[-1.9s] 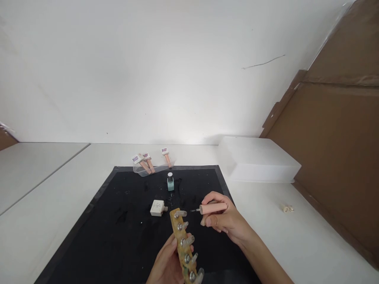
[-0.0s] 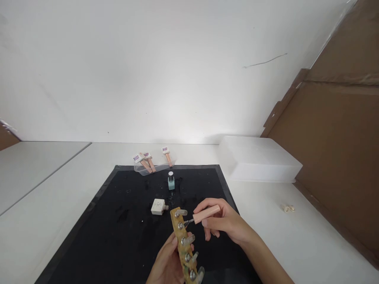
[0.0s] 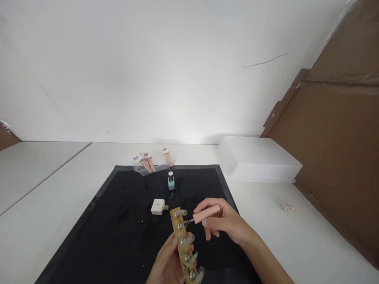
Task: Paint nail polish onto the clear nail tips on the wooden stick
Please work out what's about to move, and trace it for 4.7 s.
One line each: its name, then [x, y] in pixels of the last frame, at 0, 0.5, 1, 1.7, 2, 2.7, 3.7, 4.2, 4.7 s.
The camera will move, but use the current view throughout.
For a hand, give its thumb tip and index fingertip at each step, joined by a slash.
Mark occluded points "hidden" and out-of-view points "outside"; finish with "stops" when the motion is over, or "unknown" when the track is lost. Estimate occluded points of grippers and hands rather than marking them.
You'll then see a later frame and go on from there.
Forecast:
wooden stick with clear nail tips: [184, 245] [184, 245] [185, 245] [185, 245] [184, 245] [183, 245] [185, 246] [185, 248] [190, 250]
pink-handled nail polish brush: [205, 214] [207, 211] [210, 211] [206, 214] [207, 214] [211, 208] [211, 217] [212, 212] [216, 219]
left hand: [179, 234]/[183, 224] [177, 234]/[181, 224] [178, 233]/[182, 223] [181, 235]/[183, 222] [179, 236]/[181, 222] [176, 235]/[179, 221] [183, 243]/[184, 227] [183, 243]/[184, 228] [186, 238]/[190, 229]
right hand: [201, 223]/[194, 216] [205, 222]/[198, 213] [205, 219]/[201, 212] [200, 218]/[195, 215] [201, 218]/[196, 215] [205, 214]/[202, 210] [206, 221]/[201, 221] [206, 212]/[204, 216] [210, 216]/[209, 225]

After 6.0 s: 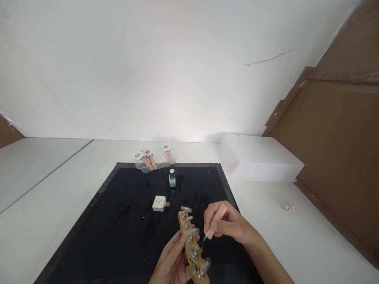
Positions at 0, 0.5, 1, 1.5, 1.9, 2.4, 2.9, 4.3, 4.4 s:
left hand: [190, 235]/[192, 228] [188, 235]/[192, 227] [186, 238]/[189, 220] [187, 241]/[189, 226] [188, 242]/[189, 225] [187, 238]/[190, 226] [187, 236]/[189, 229] [182, 236]/[186, 226] [182, 236]/[187, 227]
right hand: [207, 227]/[205, 232] [213, 219]/[210, 227] [212, 227]/[212, 235] [212, 232]/[211, 240] [207, 226]/[210, 235] [212, 217]/[213, 230] [210, 221]/[206, 232] [206, 221]/[204, 230] [206, 217]/[207, 229]

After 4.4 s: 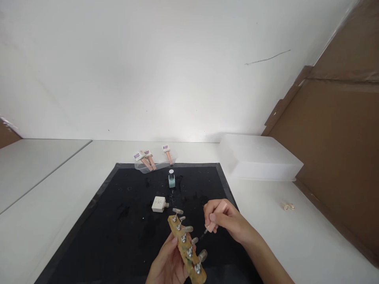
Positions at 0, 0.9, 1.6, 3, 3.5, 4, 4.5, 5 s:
pink-handled nail polish brush: [215, 218] [223, 232] [220, 235] [222, 232] [220, 234] [217, 223] [221, 228] [217, 224]
left hand: [182, 237]/[186, 227] [181, 235]/[183, 224] [181, 234]/[185, 223] [183, 236]/[185, 219] [181, 234]/[183, 218] [181, 235]/[183, 220] [183, 235]/[186, 220] [180, 233]/[182, 216]
right hand: [206, 217]/[207, 229] [217, 231]/[215, 249] [214, 237]/[210, 252] [211, 230]/[214, 252] [208, 232]/[209, 251] [202, 217]/[209, 238] [207, 223]/[213, 246] [203, 218]/[210, 238]

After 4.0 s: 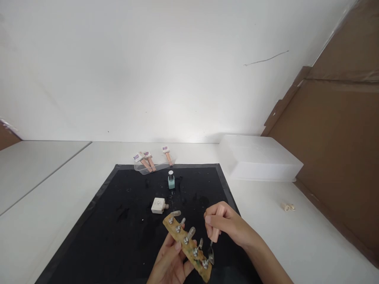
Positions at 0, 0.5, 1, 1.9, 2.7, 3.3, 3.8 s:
wooden stick with clear nail tips: [187, 245] [190, 245] [187, 245] [187, 246] [162, 217] [151, 206] [147, 204]
pink-handled nail polish brush: [217, 225] [221, 230] [217, 226] [218, 220] [218, 206] [206, 188] [192, 190]
left hand: [180, 237]/[182, 221] [183, 237]/[186, 221] [180, 235]/[182, 218] [181, 235]/[179, 216] [163, 203]/[172, 199] [157, 192]/[167, 195] [153, 191]/[163, 194]
right hand: [201, 219]/[209, 240] [207, 225]/[213, 248] [203, 219]/[210, 240] [204, 212]/[209, 233] [209, 193]/[212, 213] [200, 181]/[197, 182] [187, 187]/[186, 190]

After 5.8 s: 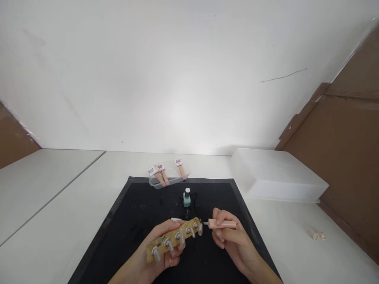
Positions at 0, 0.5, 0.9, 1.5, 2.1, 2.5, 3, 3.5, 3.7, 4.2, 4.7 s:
left hand: [181, 222]/[187, 228] [180, 221]/[187, 227] [179, 221]/[187, 226] [180, 220]/[188, 225] [180, 221]/[188, 225] [180, 221]/[187, 226] [180, 220]/[185, 226] [181, 222]/[186, 228] [183, 223]/[189, 229] [186, 229]/[192, 231] [184, 228]/[191, 231]
right hand: [216, 232]/[220, 229] [212, 236]/[218, 240] [210, 233]/[216, 243] [214, 217]/[210, 223] [215, 218]/[211, 223] [213, 229]/[213, 226] [209, 234]/[215, 236] [212, 220]/[208, 223] [213, 215]/[211, 228] [214, 213]/[218, 233] [212, 216]/[214, 231]

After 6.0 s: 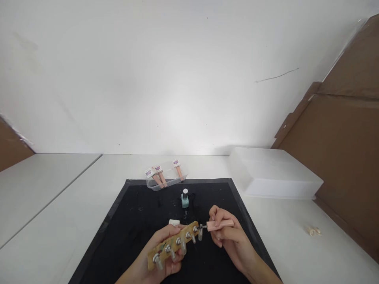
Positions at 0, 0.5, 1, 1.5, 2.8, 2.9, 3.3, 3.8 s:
right hand: [218, 236]/[219, 229] [218, 237]/[221, 232] [219, 243]/[222, 240] [216, 233]/[222, 233] [219, 238]/[220, 234] [220, 240]/[221, 236] [220, 244]/[220, 238] [219, 229]/[222, 225]

